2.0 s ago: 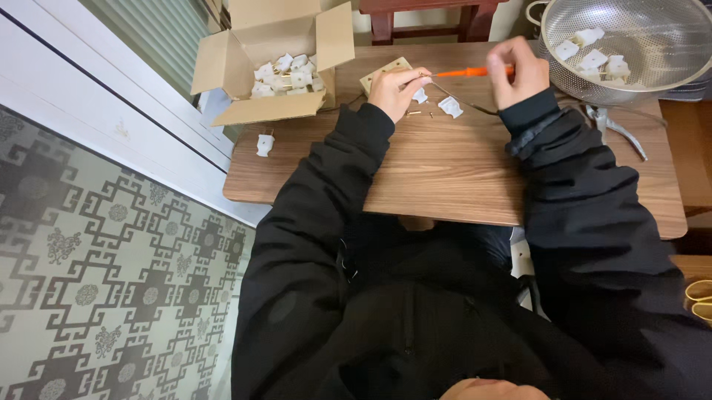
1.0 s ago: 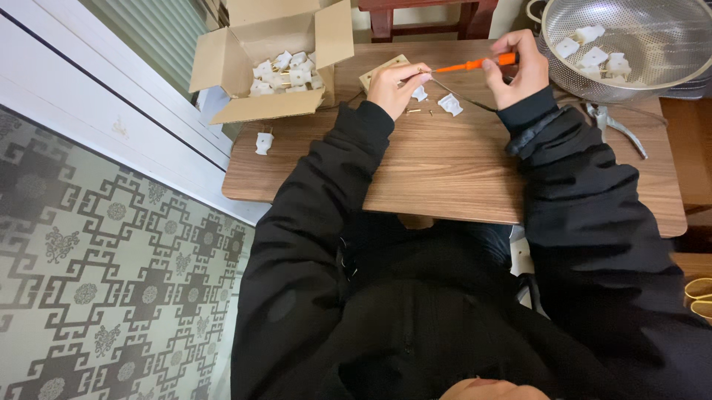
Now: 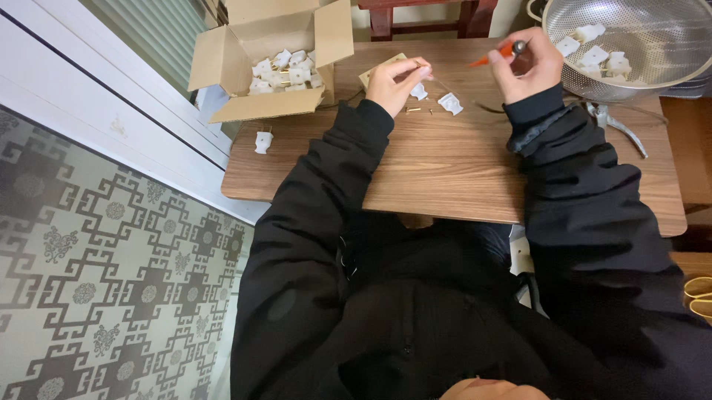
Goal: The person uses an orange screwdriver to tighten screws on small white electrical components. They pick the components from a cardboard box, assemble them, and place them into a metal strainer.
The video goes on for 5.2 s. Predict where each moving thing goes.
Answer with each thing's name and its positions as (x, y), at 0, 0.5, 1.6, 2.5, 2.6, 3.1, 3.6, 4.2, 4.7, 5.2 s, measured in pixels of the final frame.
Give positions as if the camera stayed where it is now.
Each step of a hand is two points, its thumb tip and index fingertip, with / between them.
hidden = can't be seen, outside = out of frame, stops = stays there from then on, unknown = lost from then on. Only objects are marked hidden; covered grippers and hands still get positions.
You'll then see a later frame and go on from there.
orange screwdriver: (498, 54) (481, 55) (473, 64) stops
right hand: (491, 44)/(500, 43) (492, 46)/(502, 45) (479, 55)/(490, 52) (488, 45)/(499, 45) (487, 44)/(499, 44) (476, 60)/(490, 57) (481, 52)/(491, 60) (485, 58)/(494, 52) (487, 50)/(496, 55) (486, 46)/(498, 59)

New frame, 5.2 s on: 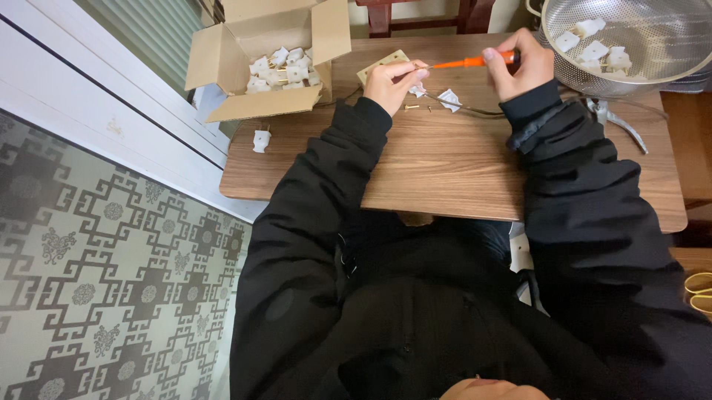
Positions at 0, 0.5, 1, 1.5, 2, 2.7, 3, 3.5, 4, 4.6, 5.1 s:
orange screwdriver: (473, 61) (475, 60) (473, 58) (473, 60) (472, 59) (480, 22) (464, 73) (462, 83) (484, 64) (486, 54) (469, 85)
brass plug pin: (423, 68) (424, 68) (422, 66) (422, 65) (421, 63) (407, 51) (406, 50) (406, 51) (407, 51) (428, 67) (442, 79)
brown electrical cable: (475, 110) (475, 110) (475, 110) (475, 110) (475, 110) (475, 110) (475, 110) (458, 106) (469, 84) (472, 90) (556, 103)
left hand: (436, 63)/(443, 67) (436, 64)/(444, 70) (436, 63)/(441, 73) (435, 61)/(442, 62) (437, 60)/(442, 55) (421, 44)/(428, 41) (420, 45)/(427, 39) (421, 45)/(427, 42) (422, 46)/(429, 40) (434, 63)/(446, 55) (451, 75)/(459, 75)
right hand: (485, 41)/(497, 54) (486, 38)/(496, 53) (481, 42)/(495, 45) (483, 40)/(495, 56) (478, 45)/(486, 53) (495, 40)/(474, 39) (441, 103)/(454, 92) (449, 109)/(455, 102) (466, 82)/(477, 79) (477, 60)/(468, 43) (456, 77)/(447, 76)

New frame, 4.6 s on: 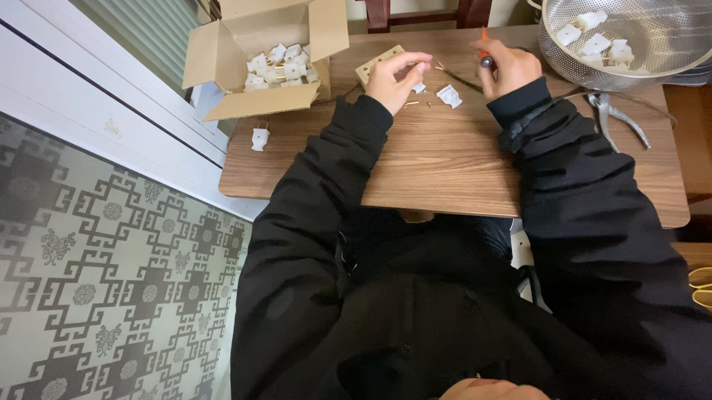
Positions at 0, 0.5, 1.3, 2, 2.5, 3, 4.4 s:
orange screwdriver: (486, 49) (469, 81) (468, 96) (473, 94) (472, 96) (497, 79) (480, 99)
brass plug pin: (427, 62) (441, 74) (448, 79) (448, 79) (446, 74) (462, 64) (443, 100)
brown electrical cable: (472, 86) (454, 75) stops
left hand: (434, 58)/(445, 50) (451, 70)/(459, 70) (454, 77)/(460, 70) (456, 81)/(459, 72) (456, 74)/(459, 70) (465, 115)/(467, 96) (455, 95)/(459, 97)
right hand: (477, 55)/(468, 38) (456, 73)/(447, 71) (448, 76)/(447, 77) (451, 75)/(450, 79) (455, 70)/(446, 72) (468, 61)/(467, 58) (440, 114)/(447, 92)

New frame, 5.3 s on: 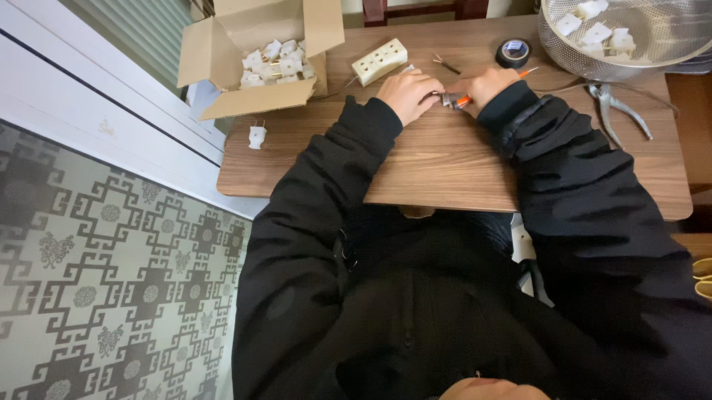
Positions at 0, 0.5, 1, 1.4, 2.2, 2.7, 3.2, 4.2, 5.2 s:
orange screwdriver: (478, 94) (481, 85) (486, 81) (486, 82) (469, 93) (471, 92) (474, 97) (474, 99) (493, 81)
brass plug pin: hidden (411, 99) (410, 97) (408, 86) (439, 79) (443, 78) (441, 99) stops
left hand: (453, 94)/(456, 90) (434, 54)/(443, 46) (421, 100)/(418, 101) (421, 85)/(420, 92) (452, 79)/(463, 51) (455, 78)/(449, 75) (455, 96)/(456, 96) (453, 98)/(451, 101) (416, 67)/(433, 55)
right hand: (448, 99)/(437, 90) (454, 85)/(450, 79) (462, 78)/(451, 65) (460, 78)/(450, 67) (435, 83)/(438, 76) (437, 84)/(440, 78) (446, 100)/(444, 91) (451, 101)/(442, 101) (468, 82)/(458, 63)

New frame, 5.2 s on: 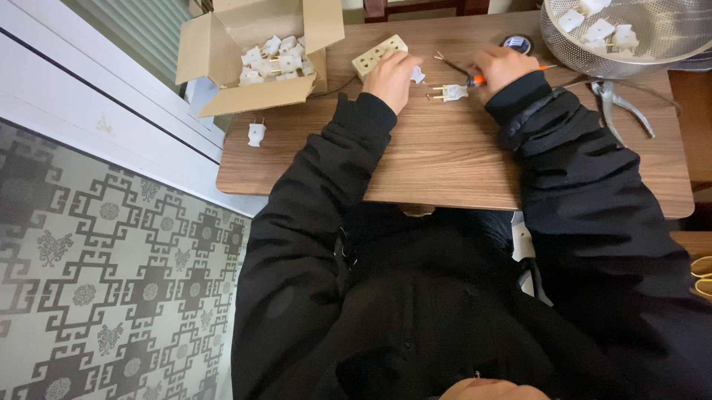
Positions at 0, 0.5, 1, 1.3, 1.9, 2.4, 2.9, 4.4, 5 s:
orange screwdriver: (494, 77) (488, 84) (473, 87) (472, 88) (492, 78) stops
white plug casing half: (454, 92) (454, 92) (454, 92) (454, 92) (454, 92) (454, 92) (454, 95) (449, 72) (448, 69)
white plug casing half: (417, 73) (414, 76) (441, 79) (442, 84) (426, 72) (428, 67) (455, 82) (449, 69) (448, 65)
brass plug pin: (438, 88) (438, 88) (438, 88) (438, 88) (438, 88) (438, 88) hidden (435, 70) (434, 65)
brass plug pin: (437, 97) (437, 97) (437, 97) (437, 97) (437, 97) (437, 97) hidden (437, 74) (436, 73)
left hand: (417, 63)/(433, 50) (427, 80)/(422, 62) (441, 68)/(452, 67) (442, 72)/(458, 73) (437, 59)/(435, 58) (435, 72)/(437, 53) (458, 91)/(458, 70) (464, 69)/(456, 58) (464, 73)/(457, 52)
right hand: (469, 78)/(459, 59) (467, 85)/(457, 76) (436, 82)/(438, 70) (440, 84)/(443, 74) (462, 73)/(449, 67) (457, 73)/(448, 66) (447, 84)/(440, 72) (451, 61)/(443, 57) (452, 58)/(444, 54)

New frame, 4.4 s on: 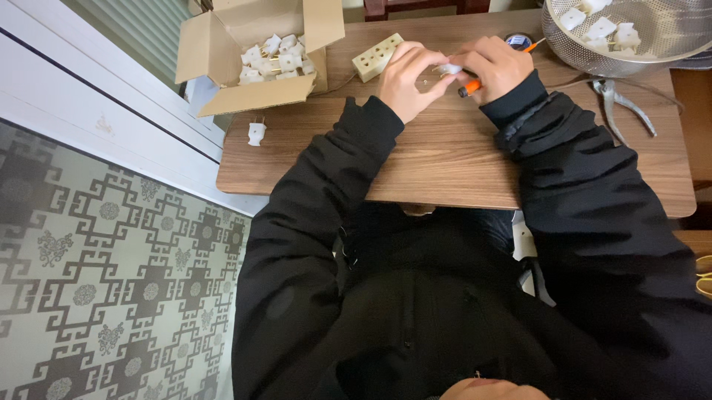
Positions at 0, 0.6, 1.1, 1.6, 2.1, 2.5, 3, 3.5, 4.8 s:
orange screwdriver: (488, 76) (489, 76) (482, 80) (455, 71) (451, 74) (459, 74) stops
white plug casing half: (449, 70) (449, 67) (438, 68) (415, 40) (416, 44) (416, 48) (428, 66) (429, 64) (434, 60)
white plug casing half: (449, 67) (449, 63) (438, 65) (415, 37) (416, 41) (416, 46) (428, 63) (429, 61) (434, 57)
brass plug pin: (436, 68) (434, 63) (416, 53) (398, 44) (397, 48) (397, 51) (417, 62) (417, 61) hidden
brass plug pin: (437, 72) (436, 71) (418, 61) (401, 51) (399, 54) (400, 56) (417, 66) (418, 65) hidden
left hand: (464, 67)/(457, 56) (465, 71)/(458, 50) (448, 54)/(453, 39) (422, 28)/(424, 9) (420, 32)/(424, 14) (422, 35)/(425, 18) (449, 58)/(452, 40) (446, 55)/(449, 35) (438, 51)/(443, 38)
right hand: (452, 60)/(444, 55) (453, 56)/(445, 52) (439, 63)/(440, 54) (425, 80)/(417, 72) (423, 80)/(415, 77) (433, 75)/(430, 71) (447, 61)/(434, 59) (450, 62)/(435, 57) (446, 57)/(432, 44)

